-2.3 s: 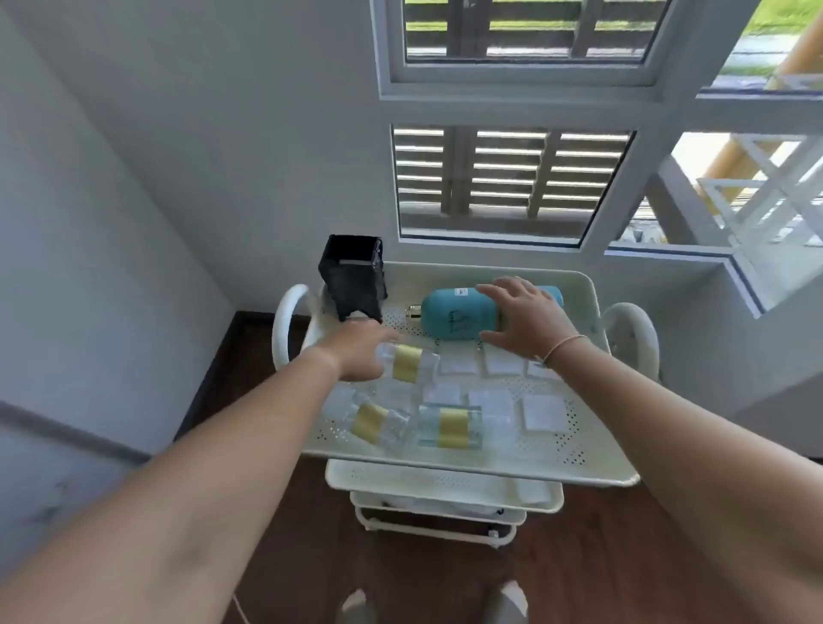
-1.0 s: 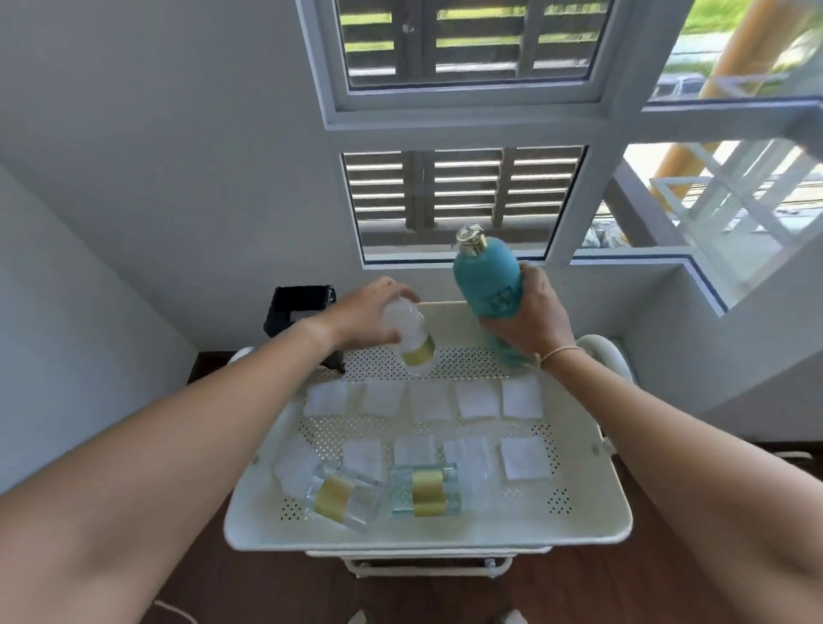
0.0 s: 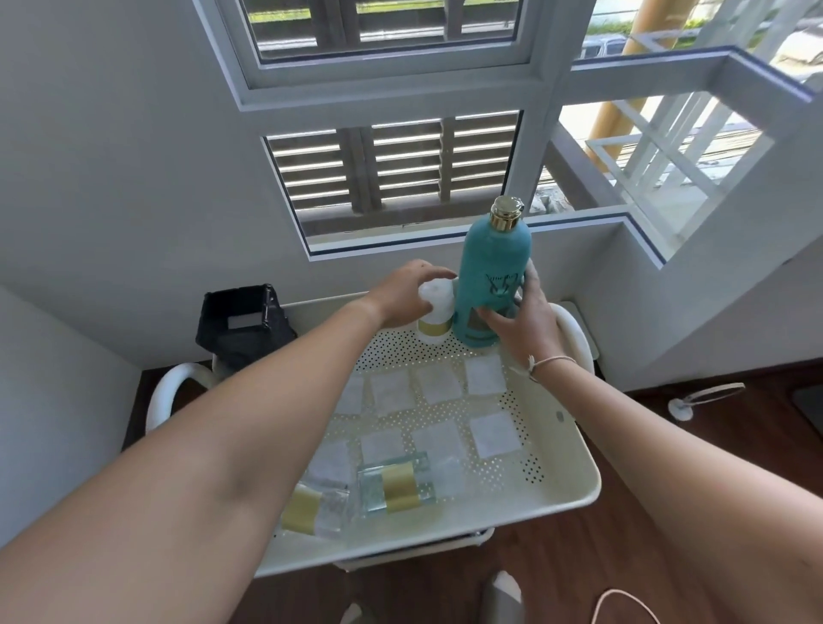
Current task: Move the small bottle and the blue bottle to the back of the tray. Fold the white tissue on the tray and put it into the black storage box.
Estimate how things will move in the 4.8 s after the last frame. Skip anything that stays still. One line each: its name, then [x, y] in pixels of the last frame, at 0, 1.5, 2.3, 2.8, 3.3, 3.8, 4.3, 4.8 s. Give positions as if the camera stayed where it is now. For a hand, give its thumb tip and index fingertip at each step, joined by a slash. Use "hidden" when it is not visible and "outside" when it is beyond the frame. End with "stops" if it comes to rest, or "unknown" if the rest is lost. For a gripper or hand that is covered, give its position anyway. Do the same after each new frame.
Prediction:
small clear bottle with gold label: [436, 310] [418, 315] stops
small clear bottle with gold label: [306, 509] [311, 491] [316, 325] [329, 321] [346, 320] stops
small greenish bottle with gold label: [396, 485] [413, 443] [388, 349] [378, 330] [391, 317] stops
left hand: [428, 306]/[454, 272] [277, 506]/[298, 462] [304, 321]/[333, 292] [320, 316]/[343, 285] [342, 319]/[357, 281] [331, 323]/[339, 283] [253, 461]/[269, 441] [247, 462]/[261, 459]
right hand: [480, 309]/[518, 254] [395, 474]/[388, 421] [392, 369]/[371, 322] [388, 340]/[352, 303] [396, 317]/[365, 285] [388, 332]/[371, 290] [382, 444]/[376, 424] [381, 435]/[384, 426]

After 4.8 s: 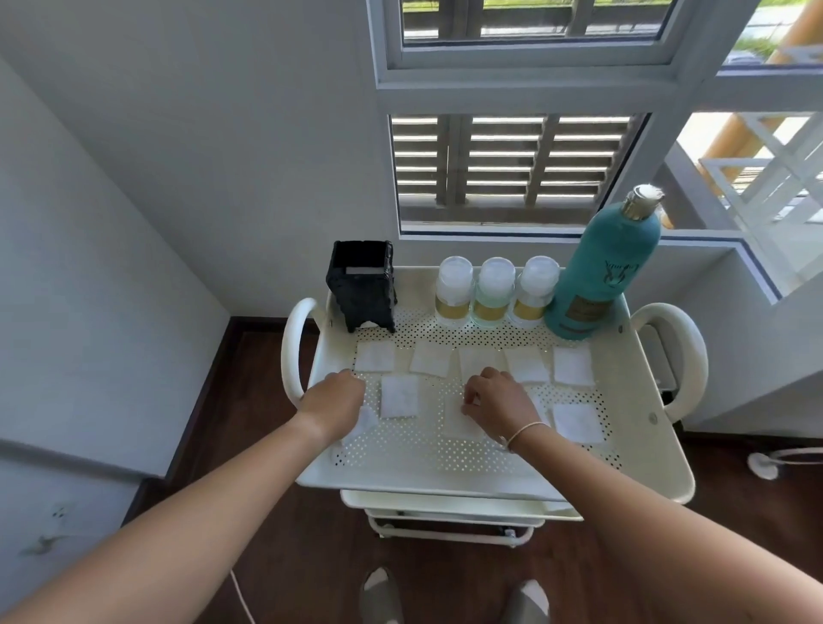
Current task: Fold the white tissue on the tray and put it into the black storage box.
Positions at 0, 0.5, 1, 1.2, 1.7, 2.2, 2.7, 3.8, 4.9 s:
white square tissue: [359, 421] [400, 390] [395, 399] [391, 401] [395, 395] [398, 401] [362, 266] [351, 267] hidden
white square tissue: [400, 395] [400, 395] [400, 395] [400, 395] [400, 395] [401, 406] [365, 272] hidden hidden
white square tissue: [462, 417] [517, 412] [517, 419] [527, 429] [525, 425] [524, 432] [463, 352] [379, 260] [358, 264]
white square tissue: [526, 429] [526, 429] [526, 429] [526, 429] [526, 429] [527, 438] [471, 363] [387, 268] hidden
left hand: [344, 397]/[353, 399] [395, 392]/[403, 379] [388, 382]/[411, 389] [393, 385]/[408, 388] [397, 377]/[417, 378] [406, 393]/[398, 389] [371, 257]/[364, 249] [335, 280]/[346, 234] [355, 287]/[355, 285]
right hand: [465, 401]/[467, 395] [522, 404]/[514, 397] [524, 400]/[515, 405] [529, 409]/[520, 414] [517, 400]/[508, 397] [514, 407]/[515, 400] [455, 332]/[460, 330] [384, 241]/[386, 244] [415, 276]/[415, 275]

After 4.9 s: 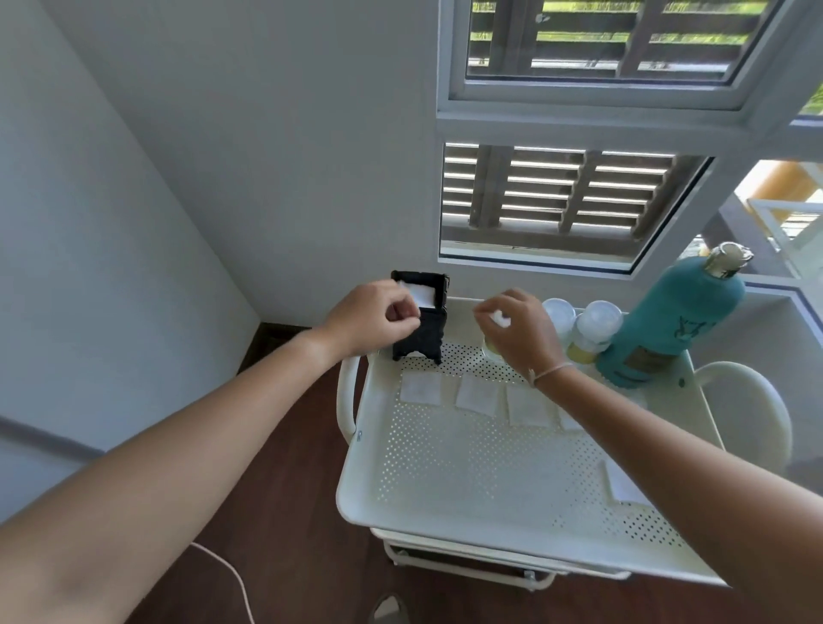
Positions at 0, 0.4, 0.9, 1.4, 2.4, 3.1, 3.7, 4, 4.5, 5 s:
white square tissue: [420, 387] [420, 387] [433, 405] [531, 406] [499, 359] [417, 292] [412, 297] [402, 291] hidden hidden
white square tissue: [478, 395] [478, 395] [495, 396] [584, 409] [549, 377] [493, 313] [453, 290] [432, 282] [414, 291] [406, 296]
white square tissue: [529, 405] [529, 405] [529, 405] [529, 405] [500, 363] [417, 296] [412, 299] hidden hidden hidden
white square tissue: [571, 417] [571, 417] [571, 417] [571, 417] [556, 382] [498, 316] [456, 292] [433, 284] [414, 293] [406, 297]
left hand: [416, 320]/[416, 318] [418, 380]/[432, 367] [428, 384]/[426, 389] [533, 390]/[532, 390] [498, 339]/[493, 345] [418, 272]/[414, 275] [414, 277]/[417, 279] [397, 299]/[405, 259] [399, 313]/[401, 265] [402, 312]/[398, 262]
right hand: [475, 313]/[474, 311] [483, 383]/[483, 369] [506, 386]/[505, 385] [594, 392]/[590, 393] [560, 362]/[562, 360] [510, 294]/[507, 291] [467, 269]/[466, 268] [444, 260]/[442, 261] [420, 275]/[426, 272] [416, 284]/[418, 299]

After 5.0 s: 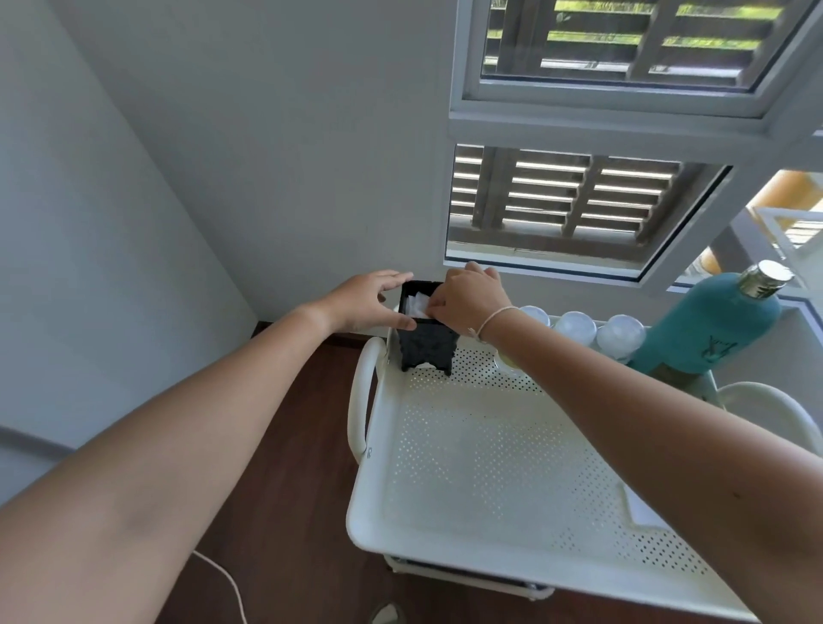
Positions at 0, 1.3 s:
left hand: [415, 324]/[411, 270] [639, 431]/[632, 420]
right hand: [431, 294]/[431, 309] [660, 495]/[655, 485]

